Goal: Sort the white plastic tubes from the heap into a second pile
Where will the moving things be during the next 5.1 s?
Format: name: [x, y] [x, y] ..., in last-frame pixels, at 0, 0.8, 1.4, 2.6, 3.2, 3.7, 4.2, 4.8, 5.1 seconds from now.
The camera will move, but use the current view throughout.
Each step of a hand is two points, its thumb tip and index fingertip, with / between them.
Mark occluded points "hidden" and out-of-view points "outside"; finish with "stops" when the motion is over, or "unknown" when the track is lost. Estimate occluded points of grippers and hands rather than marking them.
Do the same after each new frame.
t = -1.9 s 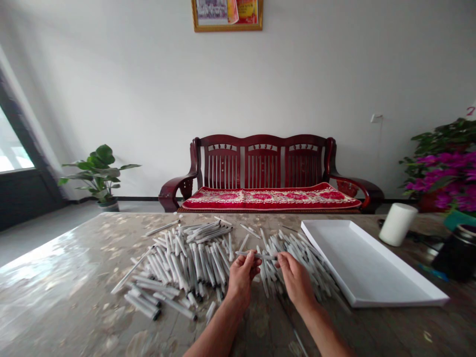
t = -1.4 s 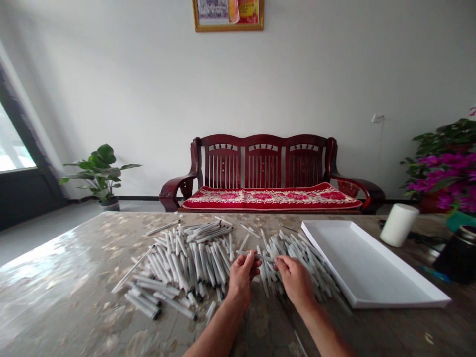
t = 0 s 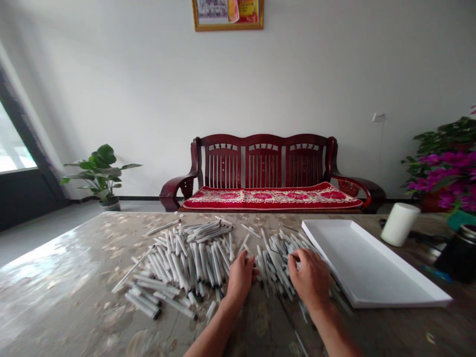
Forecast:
white plastic pen tube: [251, 231] [251, 229] [254, 233] [250, 256] [250, 256] [249, 255] [246, 254] [237, 252] [242, 247]
thin black pen refill: hidden hidden hidden hidden hidden hidden [267, 257] [272, 255] [279, 258]
left hand: [257, 258]/[254, 253] [258, 241]/[265, 240] [262, 241]/[263, 245] [254, 255]/[251, 260] [256, 255]/[251, 259] [256, 253]/[251, 259] [251, 250]/[246, 256] [235, 244]/[233, 248] [252, 255]/[250, 253]
right hand: [291, 256]/[292, 259] [266, 269]/[264, 277] [269, 266]/[268, 278] [271, 263]/[267, 262] [273, 261]/[269, 261] [274, 259]/[270, 258] [278, 260]/[274, 261] [290, 258]/[287, 260] [289, 260]/[289, 264]

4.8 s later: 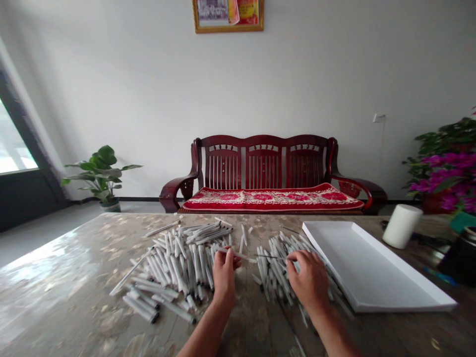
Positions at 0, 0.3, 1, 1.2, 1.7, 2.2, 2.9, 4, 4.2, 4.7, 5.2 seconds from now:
white plastic pen tube: hidden hidden hidden hidden [246, 232] [254, 255] [254, 262] [261, 266] stops
left hand: [235, 246]/[233, 250] [252, 258]/[250, 255] [239, 251]/[243, 248] [241, 239]/[243, 238] [245, 236]/[247, 235] [243, 251]/[249, 248] [249, 263]/[251, 263] [257, 269]/[258, 270] [257, 269]/[257, 270] [256, 267]/[258, 270] [255, 264]/[258, 267]
right hand: [290, 260]/[288, 262] [290, 263]/[290, 266] [258, 284]/[254, 274] [261, 279]/[256, 271] [266, 273]/[263, 266] [277, 264]/[271, 261] [281, 261]/[274, 256] [280, 260]/[277, 265] [278, 260]/[275, 265] [278, 259]/[277, 268] [279, 261]/[274, 264]

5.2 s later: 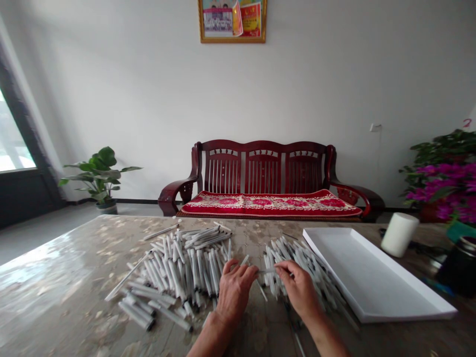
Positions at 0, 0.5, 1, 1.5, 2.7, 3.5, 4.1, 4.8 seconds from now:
white plastic pen tube: hidden hidden hidden hidden hidden [230, 248] [253, 254] [251, 263]
left hand: [254, 270]/[257, 273] [254, 270]/[257, 274] [254, 271]/[257, 273] [250, 270]/[255, 272] [247, 268]/[252, 263] [231, 260]/[233, 262] [250, 266]/[242, 269] [255, 260]/[258, 264]
right hand: [278, 268]/[273, 270] [278, 266]/[274, 263] [277, 265]/[274, 271] [283, 269]/[277, 265] [284, 272]/[281, 275] [263, 286]/[259, 292] [268, 274]/[261, 271] [264, 275]/[263, 292]

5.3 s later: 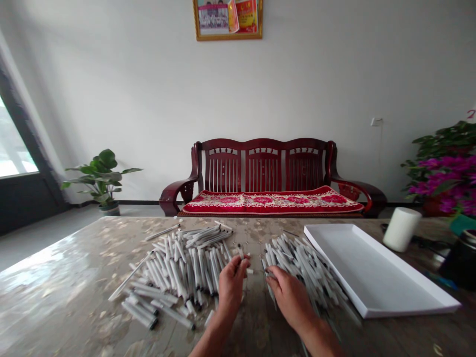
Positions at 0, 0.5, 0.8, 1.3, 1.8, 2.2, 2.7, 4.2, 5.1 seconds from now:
white plastic pen tube: [244, 260] [263, 272] [262, 270] [262, 270] [263, 272] [261, 270] [263, 270] hidden hidden
left hand: [249, 257]/[249, 261] [259, 273]/[261, 268] [258, 271]/[257, 274] [258, 272]/[259, 273] [258, 273]/[260, 275] [255, 273]/[257, 276] [255, 274]/[257, 276] [228, 263]/[233, 256] [233, 250]/[233, 248]
right hand: [270, 276]/[264, 274] [275, 264]/[277, 278] [275, 267]/[271, 266] [275, 266]/[272, 266] [274, 266]/[273, 275] [281, 266]/[276, 265] [277, 267]/[272, 268] [247, 301]/[236, 284] [264, 281]/[258, 286]

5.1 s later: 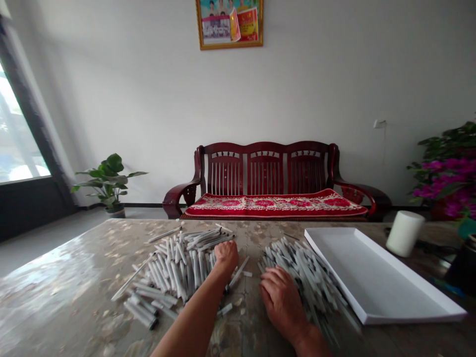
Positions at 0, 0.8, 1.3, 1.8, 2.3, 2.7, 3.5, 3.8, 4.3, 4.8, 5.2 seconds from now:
white plastic pen tube: [229, 244] [244, 265] [243, 265] [258, 266] [260, 261] [252, 268] [251, 268] [249, 268] [244, 267] [228, 261] [252, 275]
left hand: [234, 253]/[234, 250] [255, 266]/[252, 274] [248, 260]/[244, 270] [259, 274]/[259, 279] [254, 266]/[250, 257] [254, 267]/[254, 269] [252, 265]/[251, 271] [252, 266]/[251, 271] [248, 263]/[244, 271] [230, 254]/[229, 264] [245, 265]/[247, 265]
right hand: [263, 284]/[257, 289] [260, 281]/[257, 291] [270, 278]/[267, 276] [278, 267]/[273, 261] [279, 263]/[277, 264] [273, 266]/[274, 281] [271, 272]/[269, 271] [270, 271]/[270, 276] [273, 272]/[270, 274] [288, 263]/[286, 265] [281, 270]/[282, 274]

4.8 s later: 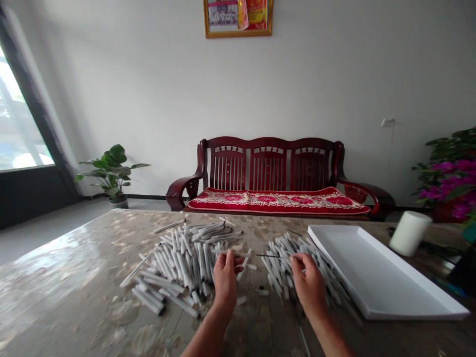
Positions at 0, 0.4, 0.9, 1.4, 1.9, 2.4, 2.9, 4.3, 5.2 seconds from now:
white plastic pen tube: [234, 254] [256, 268] hidden hidden hidden hidden hidden hidden hidden
white plastic pen tube: hidden hidden [221, 250] [238, 246] [250, 260] [253, 263] [254, 263] [246, 261] [237, 255]
thin black pen refill: [272, 256] [272, 270] hidden hidden hidden hidden hidden hidden hidden
left hand: [235, 247]/[234, 256] [250, 258]/[251, 258] [224, 264]/[227, 260] [231, 265]/[234, 255] [265, 264]/[260, 264] [259, 260]/[256, 268] [261, 261]/[258, 265] [254, 255]/[254, 267] [245, 251]/[245, 261]
right hand: [293, 258]/[290, 260] [286, 264]/[286, 268] [255, 290]/[246, 279] [269, 276]/[262, 269] [273, 267]/[270, 281] [271, 269]/[266, 267] [273, 265]/[269, 271] [272, 266]/[269, 267] [284, 262]/[281, 266]

